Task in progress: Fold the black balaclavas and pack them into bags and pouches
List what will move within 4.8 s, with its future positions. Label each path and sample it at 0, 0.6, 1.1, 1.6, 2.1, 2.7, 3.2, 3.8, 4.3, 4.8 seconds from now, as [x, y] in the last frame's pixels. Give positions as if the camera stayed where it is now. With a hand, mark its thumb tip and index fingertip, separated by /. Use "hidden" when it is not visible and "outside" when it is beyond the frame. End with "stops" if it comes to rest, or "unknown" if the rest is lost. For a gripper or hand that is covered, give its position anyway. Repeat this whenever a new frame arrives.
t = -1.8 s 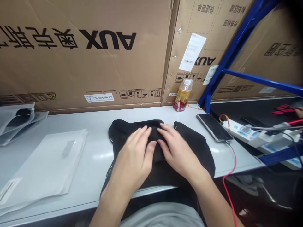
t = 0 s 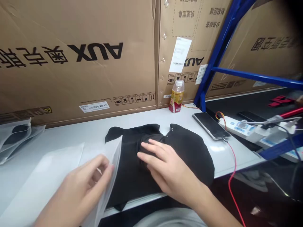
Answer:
black balaclava: [151, 150] [153, 144] [153, 152] [152, 147] [138, 157] [134, 164] [127, 166] hidden hidden [129, 168]
frosted zip pouch: [104, 180] [122, 179] [126, 176] [116, 182] [118, 183] [117, 182] [118, 182] [119, 177] [124, 160] [124, 168]
left hand: [110, 173]/[104, 179] [118, 164]/[122, 149] [129, 180]/[133, 176] [126, 163]/[122, 175] [126, 161]/[125, 174] [129, 165]/[130, 172] [126, 167]/[127, 145] [136, 185]/[132, 157] [114, 177]/[134, 157] [108, 204]/[125, 179]
right hand: [154, 165]/[138, 156] [149, 176]/[144, 179] [157, 143]/[166, 148] [149, 146]/[158, 132] [141, 164]/[143, 142] [132, 168]/[129, 157] [132, 185]/[123, 180] [142, 173]/[127, 152] [141, 169]/[136, 160] [149, 167]/[146, 166]

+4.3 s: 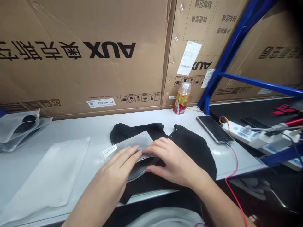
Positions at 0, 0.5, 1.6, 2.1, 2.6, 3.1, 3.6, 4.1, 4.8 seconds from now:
black balaclava: hidden [136, 162] hidden [140, 163] [142, 166] [144, 162] [145, 158] [142, 137] [140, 118]
black balaclava: [185, 150] [185, 150] [185, 150] [185, 150] [185, 150] [185, 150] [185, 150] [185, 150] [177, 153]
frosted zip pouch: [133, 154] [132, 161] [136, 156] [135, 162] [136, 166] [138, 158] [140, 156] [138, 97] [137, 119]
left hand: [122, 170]/[142, 153] [116, 194]/[132, 172] unknown
right hand: [149, 164]/[144, 155] [155, 163]/[153, 162] [124, 184]/[125, 188] [155, 167]/[152, 167] [166, 166]/[170, 167] [143, 158]/[140, 142] [165, 156]/[159, 143] [167, 158]/[162, 143] [185, 135]/[183, 127]

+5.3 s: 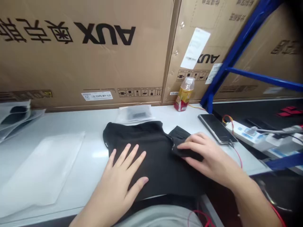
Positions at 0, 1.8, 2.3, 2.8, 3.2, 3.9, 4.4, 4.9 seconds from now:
black balaclava: [156, 161] [154, 164] [157, 153] [158, 152] [156, 154] [150, 152] stops
right hand: [185, 154]/[178, 149] [204, 192]/[192, 183] [185, 149]/[173, 140] [175, 164]/[166, 146] [204, 153]/[202, 142] [157, 163]/[152, 145] [172, 153]/[163, 135] [177, 154]/[172, 142]

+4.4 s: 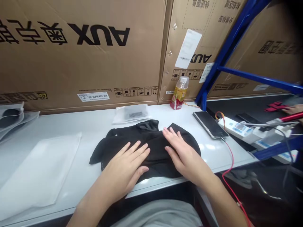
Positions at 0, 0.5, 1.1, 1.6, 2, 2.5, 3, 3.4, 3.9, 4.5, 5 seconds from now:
black balaclava: [149, 148] [149, 150] [161, 146] [148, 148] [146, 148] [145, 147] [140, 147] [146, 140] [148, 148] [160, 148] [140, 157]
frosted zip pouch: [42, 172] [42, 172] [42, 172] [42, 172] [42, 172] [45, 166] [89, 164] [114, 174] [120, 164] [123, 162] [120, 162]
left hand: [146, 169]/[152, 152] [139, 170]/[147, 154] [142, 181]/[153, 165] [137, 159]/[145, 152] [147, 153]/[147, 137] [77, 156]/[68, 150] [103, 166]/[93, 175] [113, 155]/[105, 171] [121, 153]/[116, 166] [132, 159]/[141, 160] [128, 150]/[130, 138]
right hand: [168, 150]/[158, 133] [172, 151]/[168, 140] [175, 135]/[179, 126] [157, 145]/[148, 137] [152, 156]/[145, 140] [153, 156]/[146, 140] [148, 161]/[135, 150] [136, 173]/[130, 173] [152, 145]/[162, 146] [165, 140]/[170, 128] [145, 169]/[137, 151]

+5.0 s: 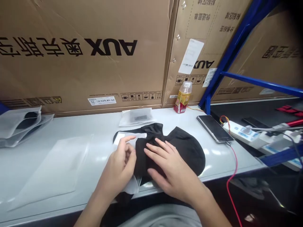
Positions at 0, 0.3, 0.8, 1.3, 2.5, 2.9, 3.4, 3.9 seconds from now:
black balaclava: [146, 158] [143, 160] [142, 164] [142, 166] [126, 176] [127, 172] [127, 173] [130, 170]
frosted zip pouch: [129, 161] [128, 161] [125, 162] hidden [112, 173] [116, 171] [115, 171] [116, 169]
left hand: [135, 151]/[136, 140] [135, 150]/[138, 140] [138, 158]/[139, 141] unknown
right hand: [151, 170]/[143, 152] [144, 183]/[136, 160] [153, 175]/[136, 150] [149, 176]/[136, 154] [124, 194]/[116, 181] [128, 201]/[128, 160] [126, 191]/[123, 176] [127, 192]/[133, 150]

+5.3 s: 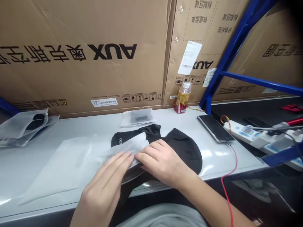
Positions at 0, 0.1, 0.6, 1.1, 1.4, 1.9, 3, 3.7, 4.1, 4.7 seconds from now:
black balaclava: [133, 167] [133, 165] [137, 156] [141, 149] [144, 147] [139, 146] [145, 148] [148, 146] [152, 150] [151, 149]
frosted zip pouch: [127, 154] [128, 151] [134, 153] [136, 147] [137, 144] [135, 146] [144, 148] [147, 146] [151, 150] [151, 149]
left hand: [120, 177]/[135, 158] [126, 174]/[136, 156] [136, 174]/[139, 163] [140, 164]/[143, 155] [137, 154]/[140, 155] [151, 161]/[156, 163] [134, 162]/[136, 167] [151, 159]/[155, 157] [141, 156]/[150, 157] [123, 155]/[132, 154]
right hand: [140, 161]/[136, 158] [144, 160]/[141, 156] [161, 155]/[154, 158] [157, 162]/[155, 162] [162, 161]/[154, 156] [158, 163]/[159, 168] [173, 159]/[170, 162] [171, 159]/[168, 160] [171, 161]/[168, 165] [180, 158]/[176, 163]

